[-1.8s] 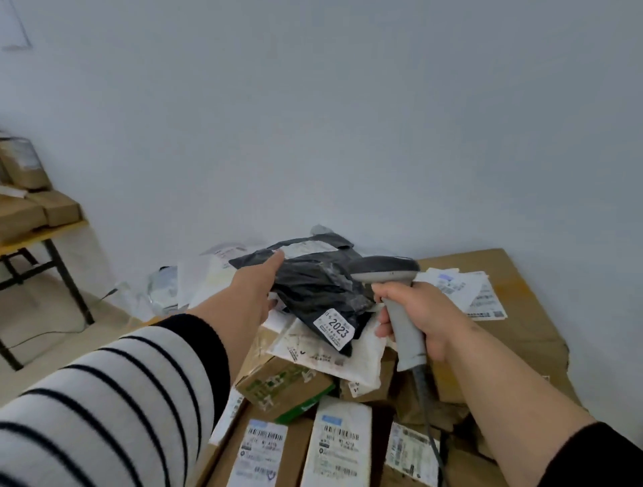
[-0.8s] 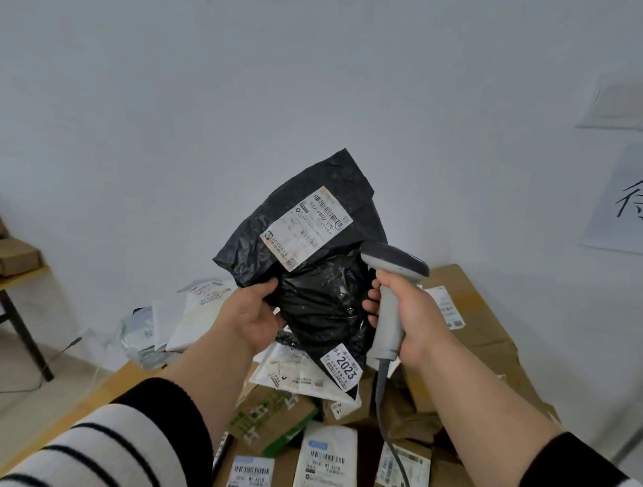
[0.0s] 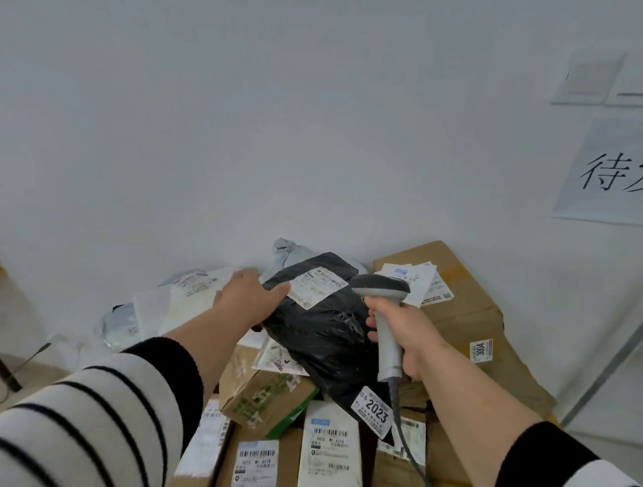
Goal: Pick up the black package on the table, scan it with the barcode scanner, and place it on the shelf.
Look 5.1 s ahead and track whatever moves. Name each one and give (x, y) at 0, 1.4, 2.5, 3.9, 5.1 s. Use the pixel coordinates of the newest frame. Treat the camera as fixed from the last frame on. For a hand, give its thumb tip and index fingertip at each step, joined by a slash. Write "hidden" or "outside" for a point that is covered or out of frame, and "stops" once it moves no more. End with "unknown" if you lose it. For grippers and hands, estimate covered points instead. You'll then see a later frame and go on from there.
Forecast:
gray handheld barcode scanner: (385, 306) (415, 271) (460, 280) outside hidden
large black plastic mailer bag: (323, 321) (331, 258) (358, 266) outside outside
left hand: (292, 279)/(257, 275) (297, 252)/(297, 244) (328, 263)/(327, 252) outside outside
right hand: (363, 301)/(365, 310) (389, 265)/(386, 280) (438, 275)/(426, 288) outside unknown

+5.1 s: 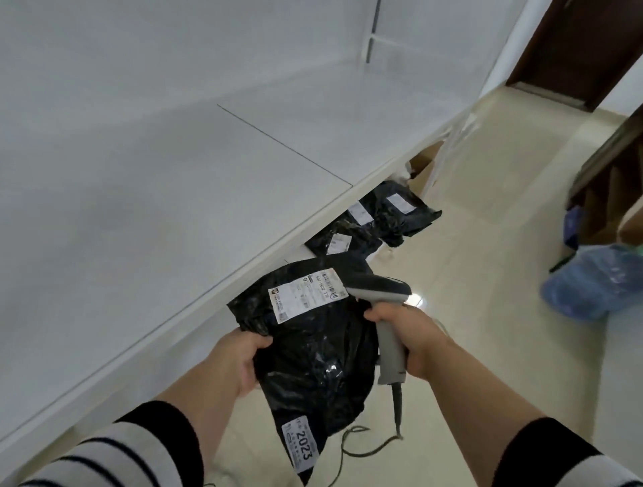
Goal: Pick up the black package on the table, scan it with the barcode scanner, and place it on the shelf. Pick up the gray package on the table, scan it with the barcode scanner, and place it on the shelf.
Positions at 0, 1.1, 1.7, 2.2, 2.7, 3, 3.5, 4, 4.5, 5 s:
gray handheld barcode scanner: (385, 309) (349, 238) (323, 281) outside hidden hidden hidden hidden hidden hidden
large black plastic mailer bag: (313, 336) (318, 245) (312, 255) (312, 255) hidden hidden hidden hidden hidden hidden
left hand: (274, 347)/(276, 331) (324, 271)/(308, 268) (283, 310)/(267, 307) outside unknown
right hand: (365, 316)/(362, 312) (344, 244)/(347, 246) (319, 294)/(319, 291) outside unknown

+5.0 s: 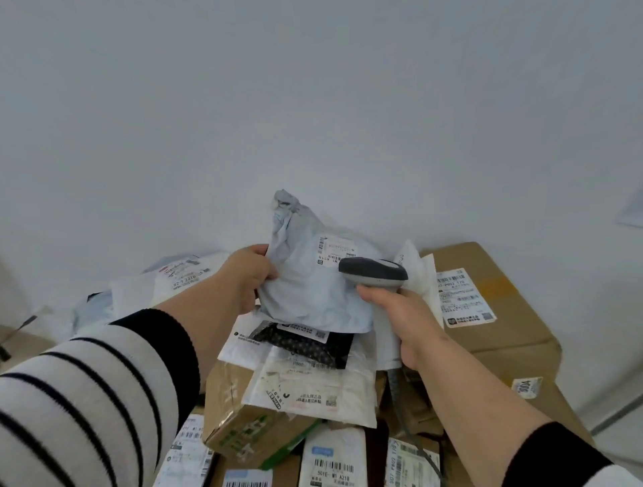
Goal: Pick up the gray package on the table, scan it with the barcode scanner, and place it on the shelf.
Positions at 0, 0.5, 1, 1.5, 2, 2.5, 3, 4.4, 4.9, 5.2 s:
gray handheld barcode scanner: (378, 287) (491, 299) (579, 374) (546, 412) (569, 439) (583, 475) (585, 470) outside outside outside
light gray plastic mailer bag: (320, 271) (377, 282) (453, 344) (467, 344) (471, 359) (475, 358) (469, 350) (483, 362) (553, 423) (642, 483)
left hand: (271, 281)/(285, 255) (288, 276)/(306, 257) (369, 301)/(321, 291) (437, 386)/(416, 403) (440, 398)/(428, 419) (431, 416)/(408, 389) (426, 407)/(401, 378) (433, 412)/(416, 392) (496, 473)/(479, 442) outside
right hand: (356, 289)/(358, 287) (462, 298)/(452, 290) (554, 352)/(545, 351) (510, 396)/(519, 397) (530, 428)/(528, 414) (547, 471)/(550, 469) (555, 483)/outside (575, 485)/outside outside outside

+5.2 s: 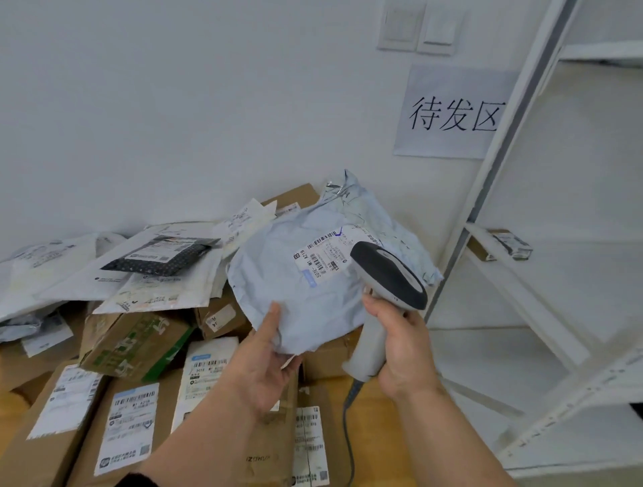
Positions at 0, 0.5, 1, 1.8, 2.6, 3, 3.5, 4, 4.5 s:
gray handheld barcode scanner: (383, 295) (562, 381) outside outside outside outside outside outside outside
light gray plastic mailer bag: (323, 266) (411, 368) outside outside outside outside outside outside hidden
left hand: (279, 302)/(289, 304) (379, 353)/(364, 361) outside outside outside outside outside outside (581, 483)/(546, 479)
right hand: (361, 298)/(367, 283) (525, 393)/(519, 373) outside outside outside outside outside outside outside

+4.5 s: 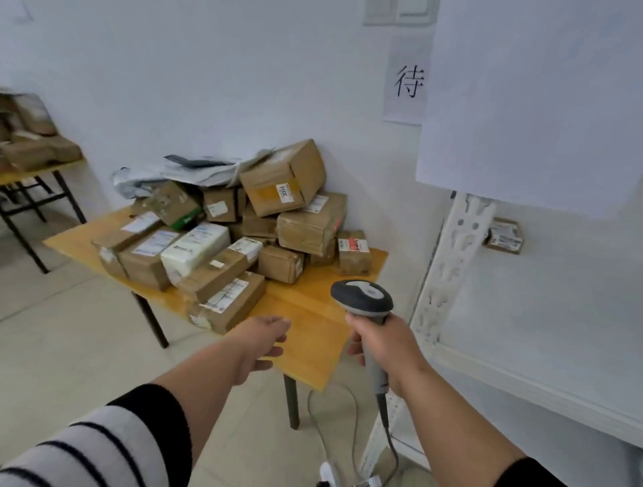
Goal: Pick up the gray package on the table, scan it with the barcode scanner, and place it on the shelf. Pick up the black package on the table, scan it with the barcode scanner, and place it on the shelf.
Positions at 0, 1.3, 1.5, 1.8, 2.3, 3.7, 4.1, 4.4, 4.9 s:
gray handheld barcode scanner: (366, 315) (205, 162) (209, 150) (208, 147) (210, 151) (178, 133) (176, 132) (182, 133) (209, 148)
small black bubble mailer: (196, 161) (196, 161) (196, 161) (196, 161) (199, 152) (187, 134) (186, 134) (187, 134) (195, 133)
left hand: (288, 317)/(285, 319) (135, 156)/(139, 165) (147, 146)/(148, 155) (168, 144)/(162, 148) (179, 161)/(184, 158) (174, 147)/(174, 142) (174, 148)/(174, 143) (175, 148)/(176, 143) (186, 148)/(189, 145)
right hand: (348, 315)/(349, 326) (193, 161)/(196, 169) (197, 147)/(201, 157) (197, 144)/(202, 151) (199, 149)/(204, 152) (170, 134)/(170, 138) (169, 133)/(167, 138) (174, 134)/(173, 139) (196, 146)/(205, 150)

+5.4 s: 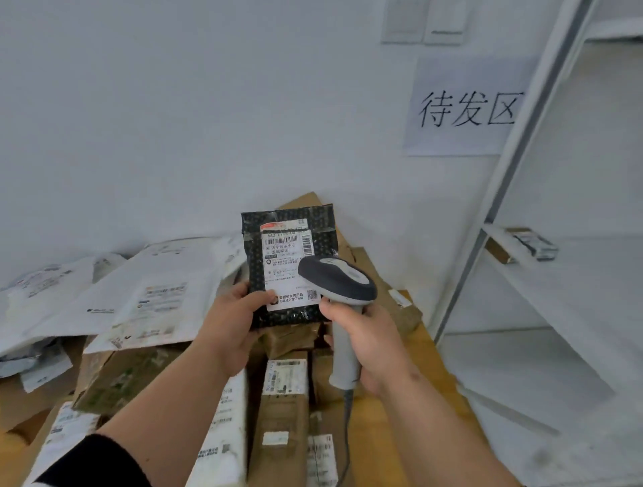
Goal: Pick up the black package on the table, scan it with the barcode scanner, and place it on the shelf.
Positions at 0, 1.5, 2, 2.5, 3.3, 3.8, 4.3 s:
gray handheld barcode scanner: (341, 300) outside outside outside outside outside outside
small black bubble mailer: (290, 265) outside outside outside (637, 408) stops
left hand: (276, 296)/(277, 280) outside outside outside outside outside outside
right hand: (317, 302)/(323, 290) outside outside outside outside outside outside

